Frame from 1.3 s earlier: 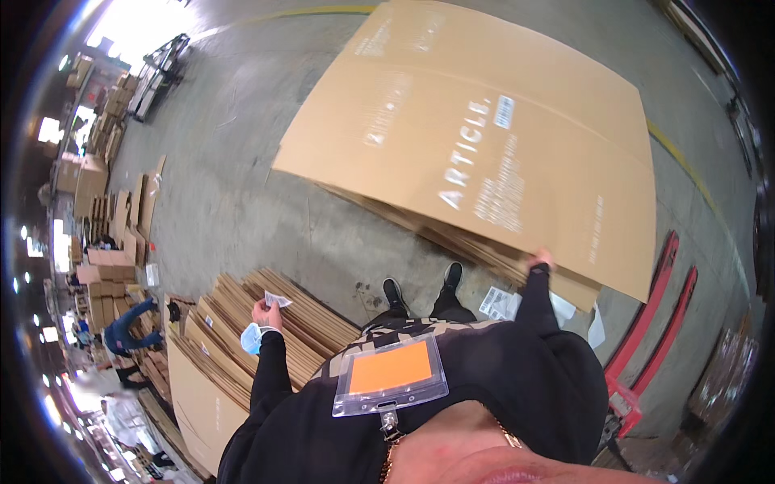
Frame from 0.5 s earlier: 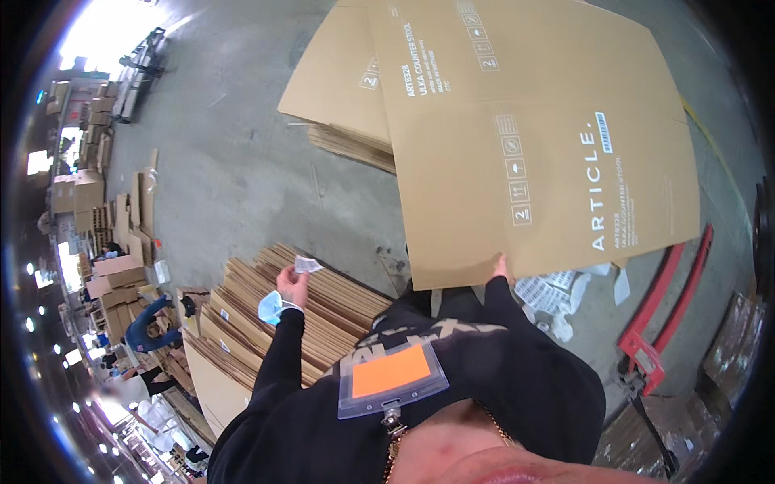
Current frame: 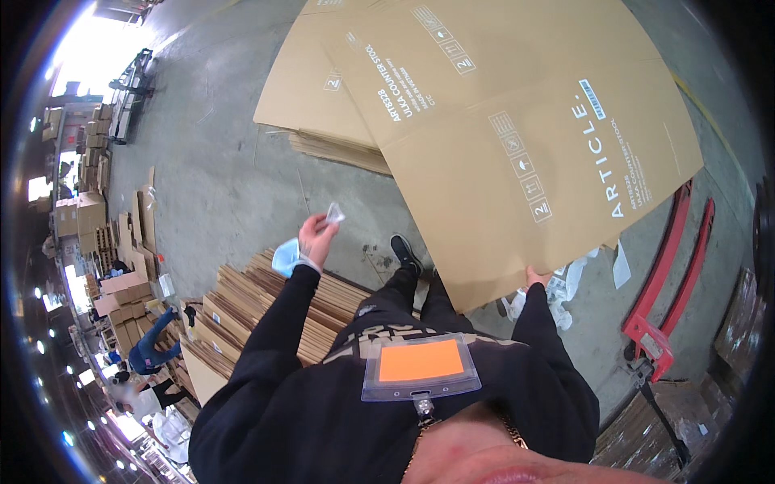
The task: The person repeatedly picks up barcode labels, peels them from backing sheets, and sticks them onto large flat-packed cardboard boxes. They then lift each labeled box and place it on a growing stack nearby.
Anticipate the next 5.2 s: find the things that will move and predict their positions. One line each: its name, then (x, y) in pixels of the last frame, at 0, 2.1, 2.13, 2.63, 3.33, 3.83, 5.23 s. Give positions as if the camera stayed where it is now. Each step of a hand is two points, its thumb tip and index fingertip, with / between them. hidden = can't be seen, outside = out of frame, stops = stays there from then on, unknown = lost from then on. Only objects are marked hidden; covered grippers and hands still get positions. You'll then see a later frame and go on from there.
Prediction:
flat ARTICLE cardboard box: (515, 133) (426, 65) stops
white barcode label: (333, 214) (359, 46) (359, 47) (360, 45) (360, 51) (354, 45) (343, 52)
left hand: (330, 227)/(323, 216) (373, 47)/(364, 56) (373, 48)/(365, 56) (376, 47)/(367, 55) (374, 51)/(367, 61) (376, 49)/(372, 58) (412, 111)/(409, 103)
right hand: (518, 267)/(547, 270) (353, 37)/(357, 34) (353, 37)/(358, 34) (352, 35)/(357, 32) (353, 40)/(359, 35) (367, 26)/(373, 20) (367, 105)/(368, 90)

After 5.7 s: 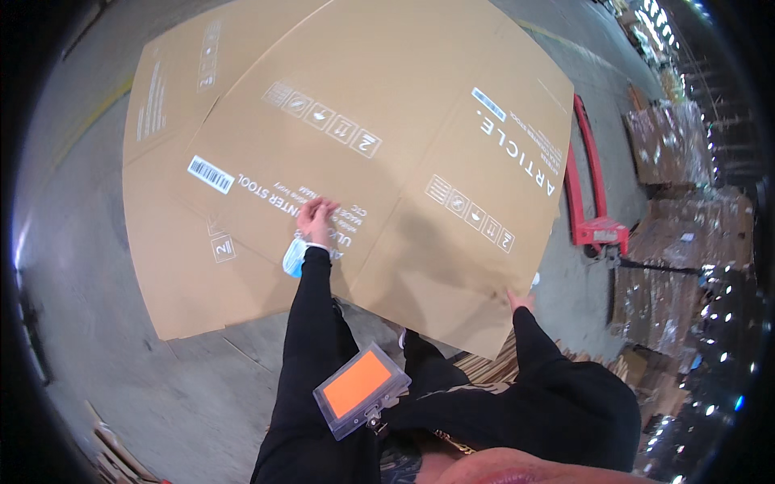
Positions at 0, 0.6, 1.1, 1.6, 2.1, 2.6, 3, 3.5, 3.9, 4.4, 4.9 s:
flat ARTICLE cardboard box: (406, 169) (507, 208) (490, 215) (557, 267) (544, 206) (508, 243) (485, 308) outside outside outside (619, 393)
white barcode label: (211, 174) (296, 201) (215, 184) (291, 189) (436, 202) hidden hidden hidden hidden hidden hidden
left hand: (325, 203)/(324, 197) (500, 344)/(502, 340) (480, 305)/(480, 291) (402, 438)/(409, 412) (453, 380)/(434, 366) (478, 376)/(465, 371) (540, 462)/(526, 469) outside (586, 446)/(582, 448) (568, 419)/(560, 422) (516, 462)/(511, 456)
right hand: (505, 285)/(524, 282) (514, 317)/(506, 313) (478, 387)/(463, 383) (623, 244)/(594, 233) (640, 197)/(631, 191) (601, 211)/(588, 205) (626, 217)/(619, 204) (538, 321)/(512, 333) outside outside (442, 421)/(429, 421)

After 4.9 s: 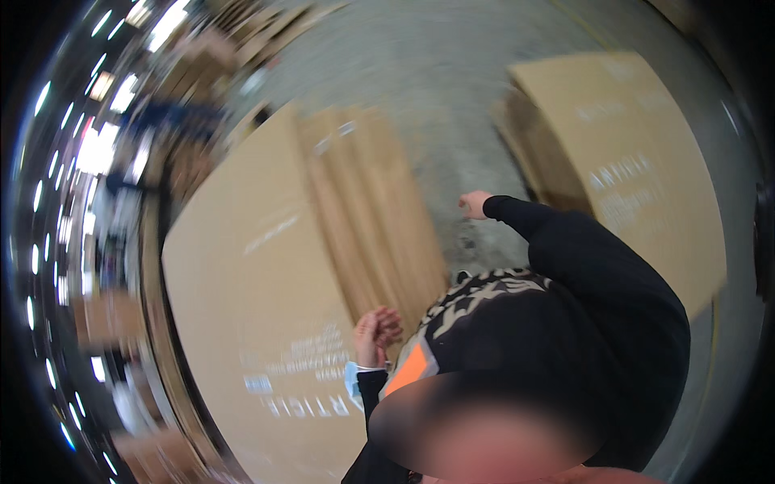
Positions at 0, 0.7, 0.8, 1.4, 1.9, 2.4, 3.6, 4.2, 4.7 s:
white barcode label: hidden hidden hidden hidden hidden hidden (586, 328) (632, 219) (632, 201)
glossy white label backing sheet: (621, 355) (621, 355) (621, 355) (621, 355) (602, 354) (599, 350) (573, 357) stops
left hand: (373, 317)/(386, 312) (591, 170)/(582, 174) (602, 179)/(597, 177) (588, 299)/(584, 294) (586, 340)/(581, 338) (584, 341)/(577, 340) (584, 329)/(586, 326) (620, 205)/(620, 203) (622, 188)/(620, 186)
right hand: (463, 213)/(461, 202) (547, 356)/(546, 361) (529, 335)/(526, 339) (544, 336)/(541, 337) (573, 350)/(574, 353) (574, 346)/(571, 349) (573, 334)/(571, 333) (622, 258)/(616, 258) (641, 224)/(634, 221)

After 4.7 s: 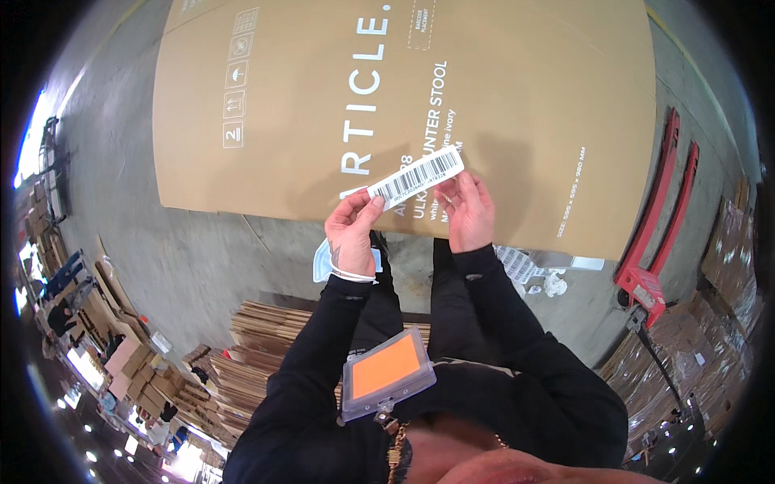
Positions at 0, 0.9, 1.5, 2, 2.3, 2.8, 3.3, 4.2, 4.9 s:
white barcode label: (415, 178) (419, 22) (418, 25) (416, 27) (410, 33) (418, 22) stops
glossy white label backing sheet: (587, 263) (587, 263) (587, 263) (587, 263) (587, 263) (587, 263) (587, 263) (587, 263) (566, 263)
left hand: (377, 201)/(373, 192) (414, 60)/(413, 50) (413, 62)/(413, 54) (414, 63)/(413, 54) (413, 63)/(411, 53) (406, 60)/(420, 59) (406, 230)/(422, 228) (546, 267)/(542, 253) (538, 267)/(533, 266)
right hand: (473, 176)/(457, 172) outside/(441, 1) (434, 2)/(441, 5) (434, 0)/outside (416, 30)/outside (398, 57)/(394, 20) (403, 211)/(388, 168) (506, 308)/(502, 309) (534, 293)/(538, 287)

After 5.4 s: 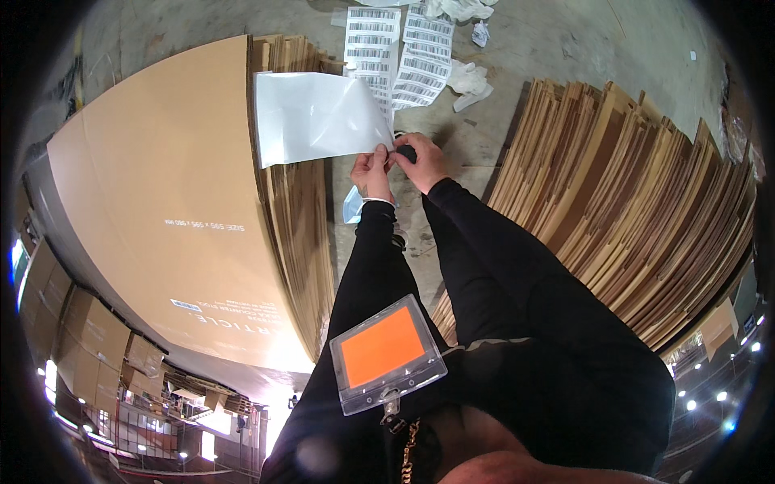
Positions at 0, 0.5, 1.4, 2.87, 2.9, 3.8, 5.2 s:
flat ARTICLE cardboard box: (176, 218) (176, 218) (176, 218) (235, 233) (230, 229) (246, 251) (226, 262)
white barcode label: (186, 305) (186, 305) (186, 305) (189, 291) (185, 289) (187, 304) (183, 320)
white barcode label: hidden (423, 118) (321, 306) (346, 399) (345, 398) (332, 412) (270, 372)
glossy white label backing sheet: (321, 117) (330, 119) (326, 45) (326, 45) (326, 45) (326, 45) hidden
left hand: (379, 144)/(379, 143) (373, 158)/(373, 160) (334, 332)/(326, 329) (356, 402)/(354, 403) (356, 400)/(354, 402) (346, 417)/(342, 414) (288, 388)/(282, 375)
right hand: (395, 152)/(398, 142) (438, 119)/(441, 115) (344, 291)/(342, 276) (286, 289)/(289, 279) (286, 287)/(288, 277) (346, 320)/(351, 298) (253, 367)/(253, 363)

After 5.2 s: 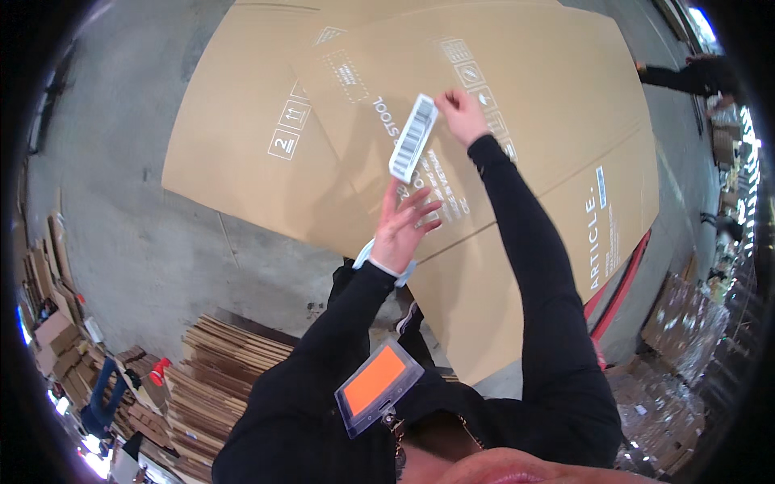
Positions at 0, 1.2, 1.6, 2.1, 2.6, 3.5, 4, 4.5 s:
flat ARTICLE cardboard box: (509, 169) (509, 169) (509, 169) (509, 169) (509, 169) (519, 182) (576, 219) hidden
white barcode label: (413, 138) (352, 74) (350, 74) (342, 74) (338, 62) (408, 135) outside hidden
left hand: (409, 208)/(401, 173) (388, 105)/(364, 98) (386, 107)/(362, 99) (384, 105)/(365, 97) (417, 174)/(414, 154) (450, 376)/(471, 354) (525, 461)/(556, 461) unknown
right hand: (434, 98)/(436, 101) (344, 42)/(350, 38) (337, 40)/(348, 26) unknown

